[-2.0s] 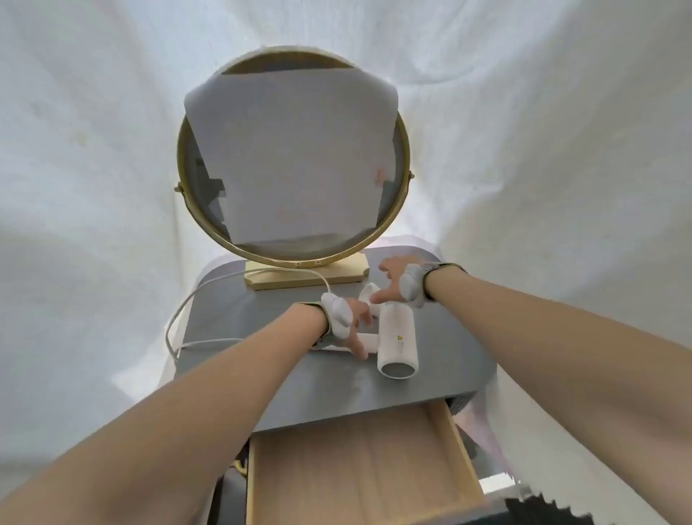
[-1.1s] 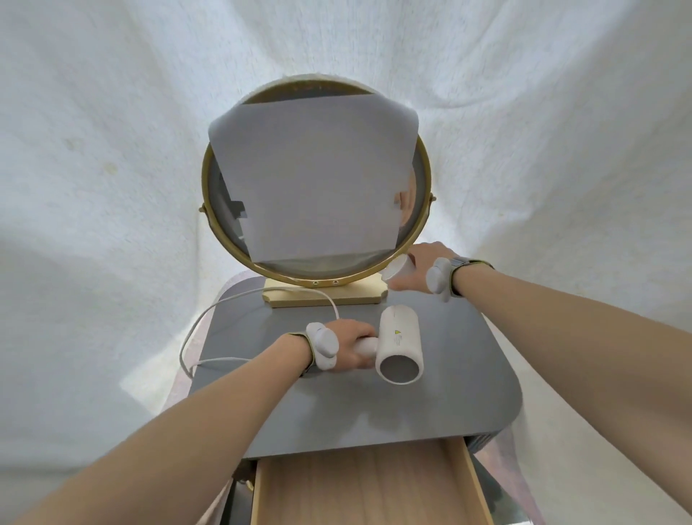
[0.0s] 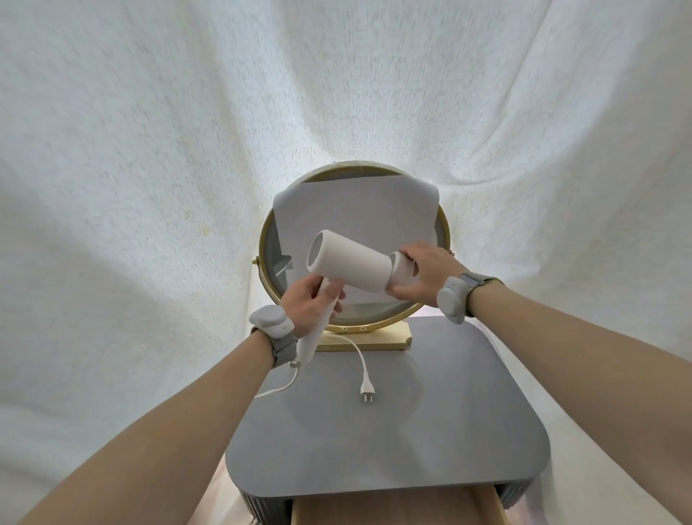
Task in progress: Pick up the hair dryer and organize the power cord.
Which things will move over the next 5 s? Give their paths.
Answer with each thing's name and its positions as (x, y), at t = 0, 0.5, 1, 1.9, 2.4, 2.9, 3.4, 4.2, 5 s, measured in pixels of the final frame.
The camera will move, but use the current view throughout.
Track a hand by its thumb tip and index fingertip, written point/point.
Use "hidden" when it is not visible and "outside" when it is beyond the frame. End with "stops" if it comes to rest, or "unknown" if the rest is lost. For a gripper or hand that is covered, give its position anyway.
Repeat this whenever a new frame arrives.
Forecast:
white hair dryer: (341, 264) (330, 257) (323, 254) (316, 236) (275, 194) (260, 175) (263, 138) (318, 167) (340, 240)
white hair dryer nozzle: (402, 272) (389, 263) (377, 252) (378, 237) (339, 199) (322, 186) (294, 162) hidden hidden
white power cord with plug: (277, 390) (275, 401) (272, 409) (239, 417) (225, 415) (222, 419) (223, 412) (388, 380) (394, 347)
left hand: (342, 280)/(341, 287) (328, 268)/(333, 283) (324, 260)/(332, 284) (320, 271)/(329, 286) (278, 230)/(285, 250) (271, 254)/(273, 235) (260, 200)/(253, 178) (284, 219)/(285, 196) (321, 258)/(324, 257)
right hand: (384, 290)/(396, 261) (369, 280)/(379, 248) (361, 261)/(373, 238) (347, 249)/(363, 226) (299, 276)/(327, 255) (221, 367)/(228, 365) (202, 345)/(196, 357) (298, 293)/(305, 296) (340, 266)/(356, 261)

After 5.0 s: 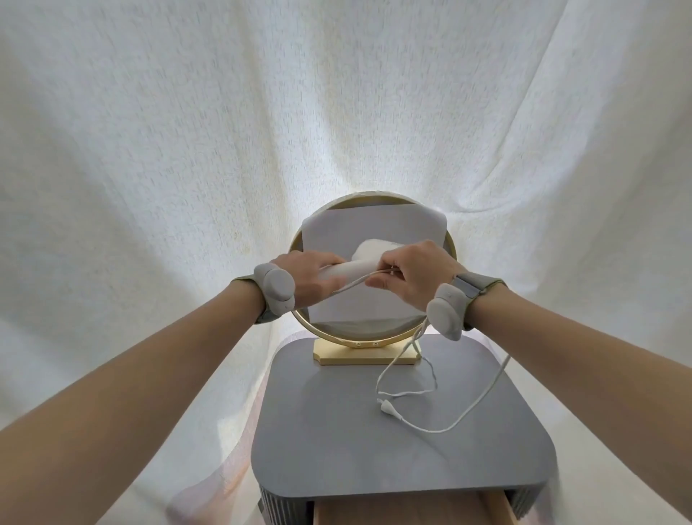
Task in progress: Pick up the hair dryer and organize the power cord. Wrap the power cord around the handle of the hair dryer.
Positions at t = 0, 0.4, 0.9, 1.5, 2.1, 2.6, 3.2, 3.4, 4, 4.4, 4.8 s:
white hair dryer: (365, 257) (380, 306) (392, 350) (389, 334) (372, 225) (378, 219) (360, 256) (354, 263) (345, 275) (329, 274) (322, 273)
white hair dryer nozzle: hidden hidden hidden hidden (426, 236) (382, 236) (342, 236) (338, 242) (331, 253) (315, 249) (308, 250)
white power cord with plug: (411, 352) (414, 349) (426, 315) (401, 389) (419, 351) (437, 393) (406, 371) (423, 368) (462, 356) (452, 373) (446, 420)
left hand: (349, 272)/(350, 272) (355, 289)/(328, 307) (353, 338)/(351, 298) (349, 336)/(362, 274) (343, 255)/(345, 259) (349, 248)/(336, 258) (334, 277)/(313, 272) (327, 284)/(307, 278) (319, 295)/(300, 285) (303, 289)/(281, 285) (297, 291)/(275, 285)
right hand: (367, 278)/(380, 275) (372, 269)/(374, 266) (382, 278)/(386, 278) (388, 282)/(392, 288) (396, 297)/(403, 307) (364, 314)/(375, 321) (387, 300)/(407, 319) (412, 306)/(430, 325) (497, 324)/(513, 338) (540, 376)/(527, 364) (525, 384)/(513, 373)

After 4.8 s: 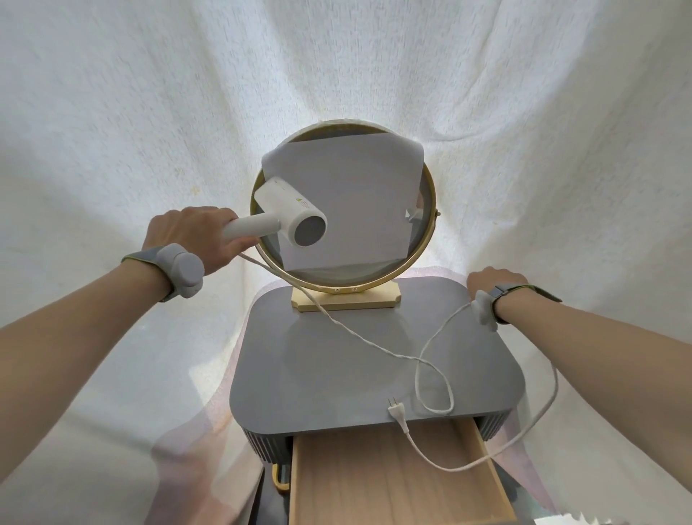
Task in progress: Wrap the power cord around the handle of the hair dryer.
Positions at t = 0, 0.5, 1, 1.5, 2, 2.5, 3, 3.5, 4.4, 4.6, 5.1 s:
white hair dryer: (284, 214) (306, 208) (316, 201) (307, 250) (349, 312) (345, 279) (332, 181) (337, 219) (358, 311) (357, 307) (349, 258)
white hair dryer nozzle: (266, 188) (287, 180) (291, 176) (297, 232) (341, 260) (395, 295) (363, 197) hidden hidden hidden (398, 273)
white power cord with plug: (418, 358) (385, 375) (376, 381) (412, 361) (440, 331) (452, 323) (400, 354) (403, 375) (482, 340) (484, 338) (495, 335)
left hand: (257, 235)/(232, 230) (277, 229)/(253, 223) (287, 224)/(260, 220) (290, 258)/(263, 260) (320, 301)/(289, 297) (299, 265)/(289, 297) (278, 214)/(291, 215) (309, 248)/(299, 233) (316, 281)/(308, 288) (311, 272)/(304, 285) (292, 248)/(300, 267)
right hand: (497, 320)/(487, 311) (418, 307)/(420, 311) (300, 318)/(304, 328) (314, 268)/(318, 271) (336, 253)/(365, 247) (381, 249)/(394, 269) (345, 284)/(369, 304) (317, 280)/(330, 286) (359, 252)/(377, 252) (367, 246)/(372, 250) (392, 244)/(391, 253)

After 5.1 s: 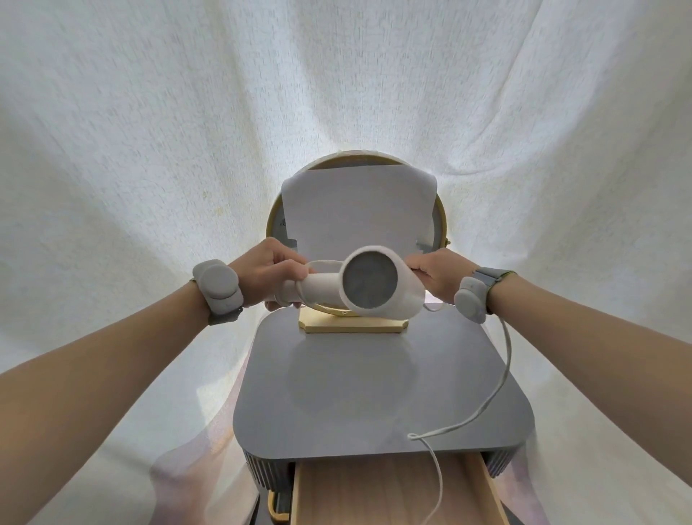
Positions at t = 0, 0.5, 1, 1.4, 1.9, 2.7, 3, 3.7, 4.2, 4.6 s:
white hair dryer: (365, 285) (373, 212) (367, 254) (362, 300) (368, 341) (371, 296) (364, 216) (356, 211) (350, 282) (365, 327)
white hair dryer nozzle: (413, 302) (406, 233) hidden hidden hidden (417, 327) (432, 241) hidden hidden hidden
white power cord with plug: (506, 368) (492, 392) (472, 400) (470, 379) (484, 355) (497, 364) (481, 372) (452, 391) (467, 375) (469, 351)
left hand: (311, 272)/(316, 291) (313, 240)/(327, 251) (341, 270)/(326, 248) (339, 311)/(332, 289) (339, 319)/(317, 318) (322, 286)/(320, 314) (314, 257)/(329, 263) (353, 258)/(328, 248) (328, 298)/(326, 279) (320, 315)/(331, 304)
right hand: (404, 272)/(403, 281) (381, 305)/(393, 315) (355, 311)/(372, 316) (364, 282)/(364, 278) (373, 281)/(383, 263) (416, 284)/(433, 298) (387, 295)/(419, 312) (349, 318)/(379, 328) (366, 297)/(382, 292) (373, 283)/(397, 267)

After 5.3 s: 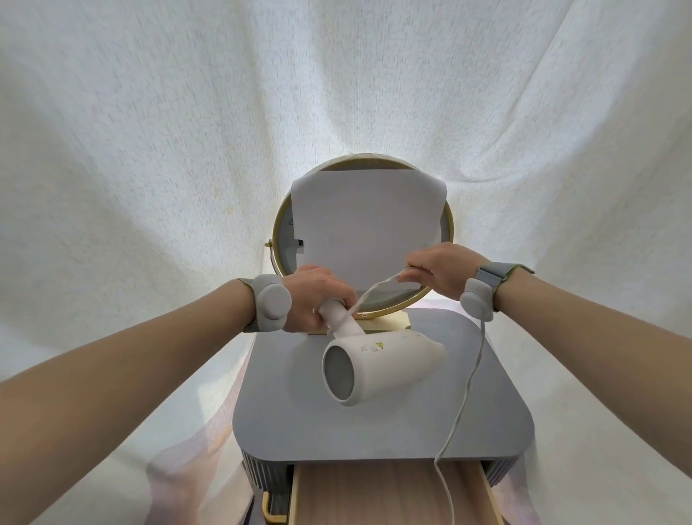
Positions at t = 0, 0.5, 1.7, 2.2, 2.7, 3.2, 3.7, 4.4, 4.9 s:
white hair dryer: (368, 359) (362, 255) (351, 267) (360, 336) (364, 348) (352, 218) (345, 185) (370, 265) (385, 345)
white hair dryer nozzle: (434, 352) (441, 226) (333, 253) (379, 293) (440, 345) (437, 201) (379, 180) (364, 252) (395, 290)
white power cord with plug: (478, 357) (482, 370) (459, 390) (466, 362) (480, 368) (499, 378) (485, 391) (471, 376) (474, 371)
left hand: (333, 327)/(352, 312) (346, 295)/(354, 270) (308, 278)/(314, 264) (316, 304)/(338, 297) (335, 320)/(349, 309) (356, 278)/(359, 261) (358, 266)/(343, 236) (325, 300)/(348, 269) (336, 343)/(346, 314)
right hand: (400, 273)/(418, 275) (406, 278)/(426, 301) (381, 323)/(402, 316) (390, 274)/(393, 269) (395, 279)/(419, 283) (393, 281)/(405, 296) (367, 304)/(385, 310) (364, 299)/(378, 296) (384, 285)/(378, 281)

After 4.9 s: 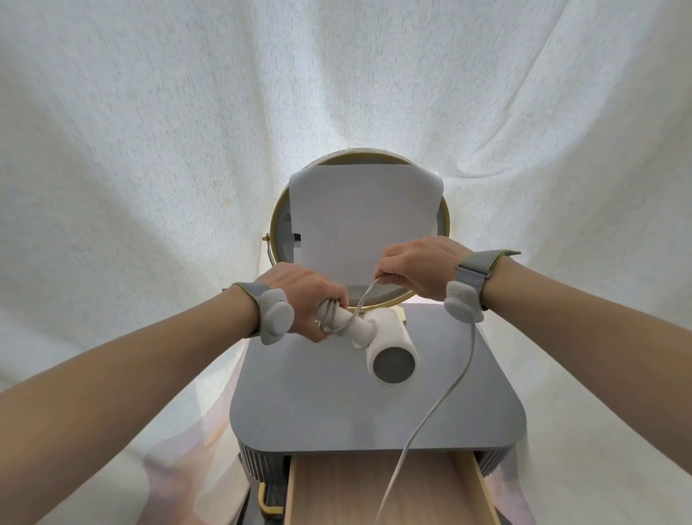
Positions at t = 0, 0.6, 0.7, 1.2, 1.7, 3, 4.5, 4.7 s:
white hair dryer: (381, 338) (391, 319) (388, 300) (364, 183) (364, 201) (390, 322) (393, 243) (398, 256)
white hair dryer nozzle: (392, 283) (441, 345) (444, 328) (442, 196) hidden (405, 380) hidden hidden
white power cord with plug: (468, 363) (460, 382) (460, 377) (465, 374) (463, 378) (473, 349) (411, 396) (416, 410)
left hand: (332, 335)/(342, 306) (337, 334)/(347, 314) (338, 328)/(348, 307) (346, 259)/(347, 257) (342, 249)/(315, 236) (325, 333)/(330, 320) (368, 282)/(348, 255) (368, 294)/(349, 264)
right hand: (380, 278)/(374, 274) (399, 273)/(402, 283) (412, 277)/(421, 293) (387, 292)/(394, 301) (362, 299)/(382, 310) (404, 274)/(405, 279) (360, 334)/(366, 345) (358, 338)/(365, 348)

